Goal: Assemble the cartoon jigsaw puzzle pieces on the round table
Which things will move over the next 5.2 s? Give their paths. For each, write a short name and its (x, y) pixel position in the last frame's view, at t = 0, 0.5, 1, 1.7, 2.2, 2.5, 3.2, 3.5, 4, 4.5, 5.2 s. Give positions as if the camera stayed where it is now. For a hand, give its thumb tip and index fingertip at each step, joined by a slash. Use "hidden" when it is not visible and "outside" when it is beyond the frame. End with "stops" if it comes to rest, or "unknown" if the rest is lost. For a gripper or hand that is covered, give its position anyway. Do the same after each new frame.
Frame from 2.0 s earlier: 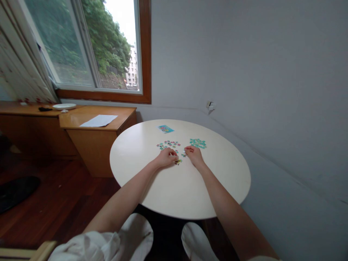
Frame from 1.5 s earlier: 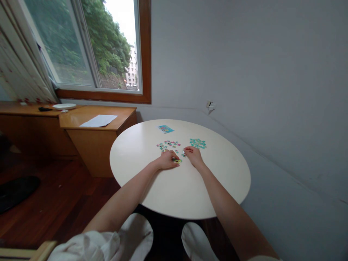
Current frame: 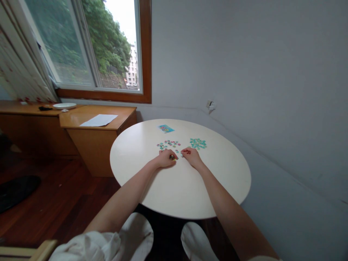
left hand: (174, 162)/(177, 160) (176, 162)/(176, 160) (176, 162)/(177, 160) (176, 162)/(177, 159) (175, 162)/(177, 160) (175, 162)/(176, 160) (174, 158)/(175, 157) (170, 153)/(171, 154) (171, 155)/(172, 155) (173, 159)/(172, 158) (173, 158)/(172, 156)

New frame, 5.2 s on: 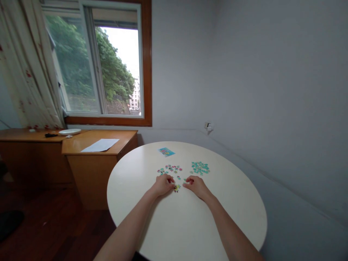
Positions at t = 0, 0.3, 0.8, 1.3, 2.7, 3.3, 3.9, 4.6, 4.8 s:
teal puzzle piece: (185, 181) (185, 181) (185, 181) (185, 182) (178, 180) (176, 185) stops
left hand: (175, 186)/(174, 184) (175, 188)/(175, 186) (176, 188)/(176, 186) (176, 188)/(176, 186) (178, 179)/(177, 183) (173, 178)/(172, 183) (174, 182)/(172, 188) stops
right hand: (184, 185)/(186, 183) (184, 185)/(186, 185) (185, 185)/(185, 183) (185, 185)/(185, 182) (178, 180)/(178, 182) (178, 188)/(177, 185) stops

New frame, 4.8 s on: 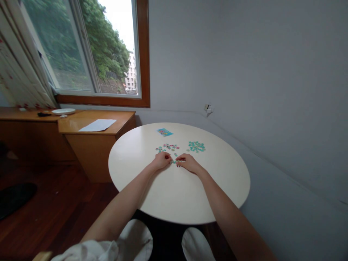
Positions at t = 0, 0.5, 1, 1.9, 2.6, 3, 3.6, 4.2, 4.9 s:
teal puzzle piece: (174, 162) (174, 162) (174, 162) (174, 162) (174, 162) hidden hidden (176, 153) (176, 148)
left hand: (171, 159)/(170, 162) (171, 159)/(170, 161) (169, 158)/(170, 159) (168, 158)/(170, 157) (169, 156)/(171, 157) (174, 159)/(176, 159) (175, 156)/(178, 156) (176, 152)/(179, 153) (172, 146)/(175, 147)
right hand: (176, 163)/(175, 161) (176, 163)/(175, 161) (176, 163)/(175, 162) (176, 163)/(175, 162) (179, 159)/(177, 160) (179, 159)/(177, 160) (184, 155)/(180, 154) (183, 152)/(179, 151) (183, 146)/(180, 146)

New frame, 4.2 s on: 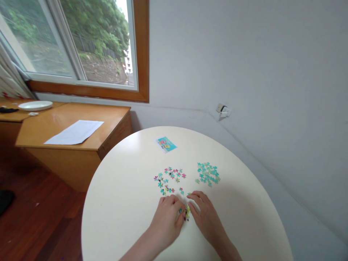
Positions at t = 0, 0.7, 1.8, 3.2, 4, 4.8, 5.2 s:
teal puzzle piece: (181, 211) (181, 196) stops
left hand: (182, 214)/(186, 214) (174, 193)/(180, 192) (178, 195)/(182, 196) (165, 175)/(169, 176) (175, 195)/(181, 191) (175, 195)/(179, 196) (174, 195)/(178, 196)
right hand: (191, 202)/(186, 199) (192, 188)/(187, 187) (192, 187)/(186, 187) (195, 187)/(193, 186) stops

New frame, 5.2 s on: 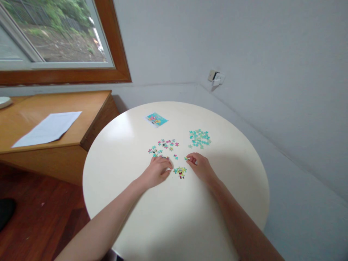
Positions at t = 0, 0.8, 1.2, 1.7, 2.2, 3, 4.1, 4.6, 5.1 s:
green and teal puzzle piece: (186, 159) (182, 158) (176, 163) (175, 165) (175, 167) (176, 169) stops
left hand: (169, 171)/(173, 171) (168, 168)/(171, 167) (171, 167)/(173, 164) (172, 169)/(173, 164) (172, 171)/(173, 167) (174, 177)/(173, 174) stops
right hand: (188, 161)/(186, 159) (183, 161)/(180, 156) (178, 165)/(174, 160) (176, 167)/(172, 162) (179, 164)/(174, 161) (176, 167)/(175, 170) (177, 171)/(177, 175) (177, 169)/(177, 172) (179, 168)/(178, 171)

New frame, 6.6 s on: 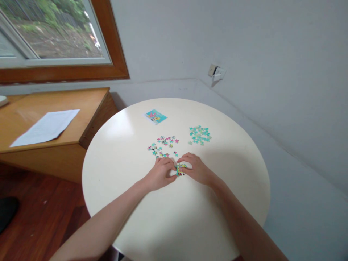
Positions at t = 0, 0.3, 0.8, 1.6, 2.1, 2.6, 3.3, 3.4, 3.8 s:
left hand: (176, 176)/(176, 173) (175, 176)/(175, 173) (175, 177)/(176, 173) (171, 164)/(170, 166) (168, 160)/(167, 164) stops
right hand: (180, 168)/(177, 164) (180, 168)/(176, 163) (179, 169)/(176, 162) (179, 170)/(176, 161) (172, 167)/(171, 150) (167, 171)/(169, 152) (167, 174)/(167, 159) stops

